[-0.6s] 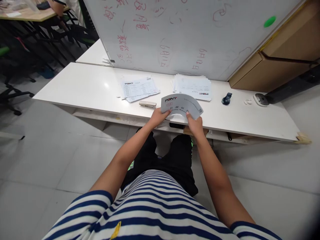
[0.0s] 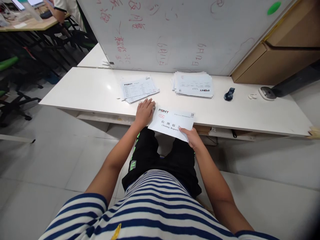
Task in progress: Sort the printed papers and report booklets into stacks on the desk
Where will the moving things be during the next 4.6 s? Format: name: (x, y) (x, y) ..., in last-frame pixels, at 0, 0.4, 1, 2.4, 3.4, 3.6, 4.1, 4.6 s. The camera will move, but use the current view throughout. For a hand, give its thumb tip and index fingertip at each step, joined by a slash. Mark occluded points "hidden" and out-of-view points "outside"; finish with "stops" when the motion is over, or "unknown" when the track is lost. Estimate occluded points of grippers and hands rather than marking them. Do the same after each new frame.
PONY testing report booklet: (171, 121) (170, 120) (168, 120) (171, 122) (174, 124) (174, 124) (182, 111) (138, 84)
left hand: (152, 108)/(156, 102) (148, 110)/(156, 103) (149, 110)/(157, 104) (146, 111)/(156, 104) (146, 110)/(156, 104) (146, 110)/(156, 104) (146, 103)/(146, 99) (147, 104)/(147, 100)
right hand: (178, 128)/(179, 124) (177, 125)/(178, 121) (176, 125)/(176, 121) (178, 127)/(179, 123) (180, 129)/(181, 125) (180, 129)/(181, 125) (188, 119)/(190, 116) (148, 84)/(149, 82)

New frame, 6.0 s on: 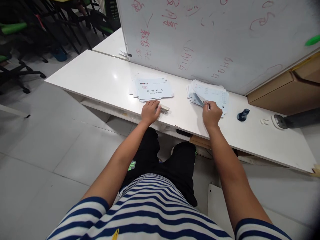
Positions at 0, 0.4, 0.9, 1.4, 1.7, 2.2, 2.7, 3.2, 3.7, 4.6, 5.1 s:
PONY sheets with printed tables: (202, 99) (181, 123) (181, 131) (180, 135) (181, 134) (185, 135) (187, 137) (183, 137) (185, 140) (193, 115) (193, 127)
left hand: (160, 106)/(161, 102) (174, 123)/(179, 123) (171, 133)/(170, 133) (169, 136)/(167, 137) (170, 135)/(169, 135) (170, 131)/(175, 133) (170, 133)/(171, 134) (171, 138)/(168, 134) (170, 142)/(170, 137) (177, 118)/(177, 117) (177, 128)/(177, 125)
right hand: (207, 104)/(205, 102) (180, 142)/(177, 138) (202, 115)/(203, 108) (204, 105)/(201, 104) (212, 107)/(210, 101) (176, 150)/(172, 140) (169, 153)/(173, 143) (194, 144)/(205, 139) (199, 143)/(198, 139) (200, 125)/(198, 121) (196, 139)/(195, 136)

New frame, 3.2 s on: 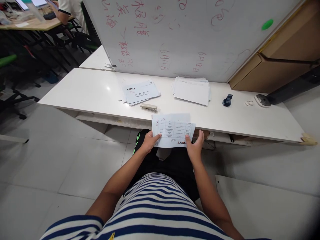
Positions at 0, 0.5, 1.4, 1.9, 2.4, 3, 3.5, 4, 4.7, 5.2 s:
PONY sheets with printed tables: (174, 131) (176, 134) (178, 109) (181, 119) (172, 127) (170, 126) (170, 126) (171, 125) (171, 127) (178, 132)
left hand: (163, 134)/(161, 131) (162, 138)/(163, 134) (165, 114)/(166, 114) (167, 124)/(167, 122) (155, 107)/(157, 103) (154, 110)/(157, 105) stops
right hand: (186, 136)/(195, 129) (189, 134)/(189, 130) (186, 117)/(186, 114) (186, 131)/(186, 129) (181, 133)/(180, 133) (178, 132)/(179, 131) (178, 131)/(178, 130) (178, 131)/(178, 129) (179, 133)/(180, 130) (186, 139)/(186, 133)

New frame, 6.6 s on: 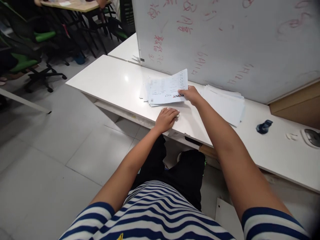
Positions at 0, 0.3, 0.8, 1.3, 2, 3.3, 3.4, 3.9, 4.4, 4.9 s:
blank white sheets: (223, 105) (223, 105) (227, 107) (229, 108) (231, 106) (232, 109) (233, 105) (193, 123) (183, 137) (186, 141)
left hand: (175, 118)/(180, 113) (175, 118)/(180, 113) (175, 118)/(180, 113) (175, 118)/(179, 113) (174, 118)/(180, 113) (175, 118)/(179, 113) (175, 118)/(179, 112) (179, 131)/(186, 118) (173, 143)/(175, 141) (176, 147)/(177, 147)
right hand: (178, 93)/(178, 91) (178, 93)/(187, 85) (209, 114)/(220, 103) (214, 120)/(212, 110) (212, 113)/(213, 107) (221, 111)/(217, 113) (225, 111)/(219, 114) (198, 145)/(198, 137) (172, 155)/(168, 144) (204, 148)/(223, 139)

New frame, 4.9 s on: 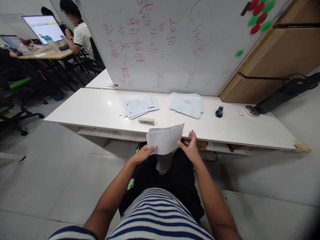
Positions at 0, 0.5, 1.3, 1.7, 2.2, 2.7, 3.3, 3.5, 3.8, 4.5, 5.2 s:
blank white sheets: (165, 139) (181, 121) (171, 125) (174, 129) (168, 135) (167, 134) (167, 137) (172, 138) (176, 138) (176, 138) (144, 100)
left hand: (156, 146)/(159, 147) (165, 126)/(165, 122) (161, 128)/(162, 127) (162, 130)/(161, 125) (147, 126)/(153, 120) (146, 127)/(154, 122) (146, 123)/(150, 117) stops
right hand: (180, 141)/(192, 129) (193, 126)/(196, 122) (181, 129)/(181, 129) (185, 135)/(185, 135) (179, 138)/(179, 137) (177, 138)/(177, 137) (178, 140)/(178, 139) (183, 141)/(183, 140) (187, 142)/(187, 141) (187, 143)/(186, 142) (158, 104)/(159, 100)

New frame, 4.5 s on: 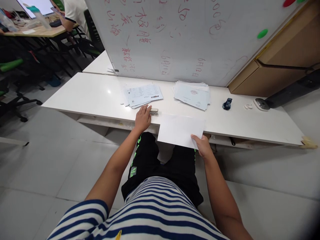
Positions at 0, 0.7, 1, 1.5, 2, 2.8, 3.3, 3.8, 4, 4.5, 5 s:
blank white sheets: (181, 130) (149, 87) (139, 93) (143, 93) stops
report sheets with pale blue stamped cover: (192, 95) (192, 95) (192, 95) (192, 95) (192, 95) (192, 95) (186, 93) (196, 106) (183, 119) (176, 122) (174, 125)
left hand: (150, 115)/(151, 106) (150, 115)/(152, 106) (150, 115)/(152, 106) (150, 115)/(152, 106) (149, 115)/(151, 106) (150, 115)/(151, 107) (150, 115)/(151, 106) (155, 111)/(154, 103) (164, 113)/(160, 108) (160, 115)/(158, 120) (161, 120)/(159, 121)
right hand: (191, 135)/(190, 134) (163, 92)/(164, 88) (151, 95)/(153, 91) (182, 107)/(180, 99) (194, 107)/(201, 99) (197, 107)/(195, 105) (194, 104)/(193, 103) (203, 122)/(202, 116) (192, 131)/(190, 127) (192, 133)/(188, 129) (191, 133)/(187, 135)

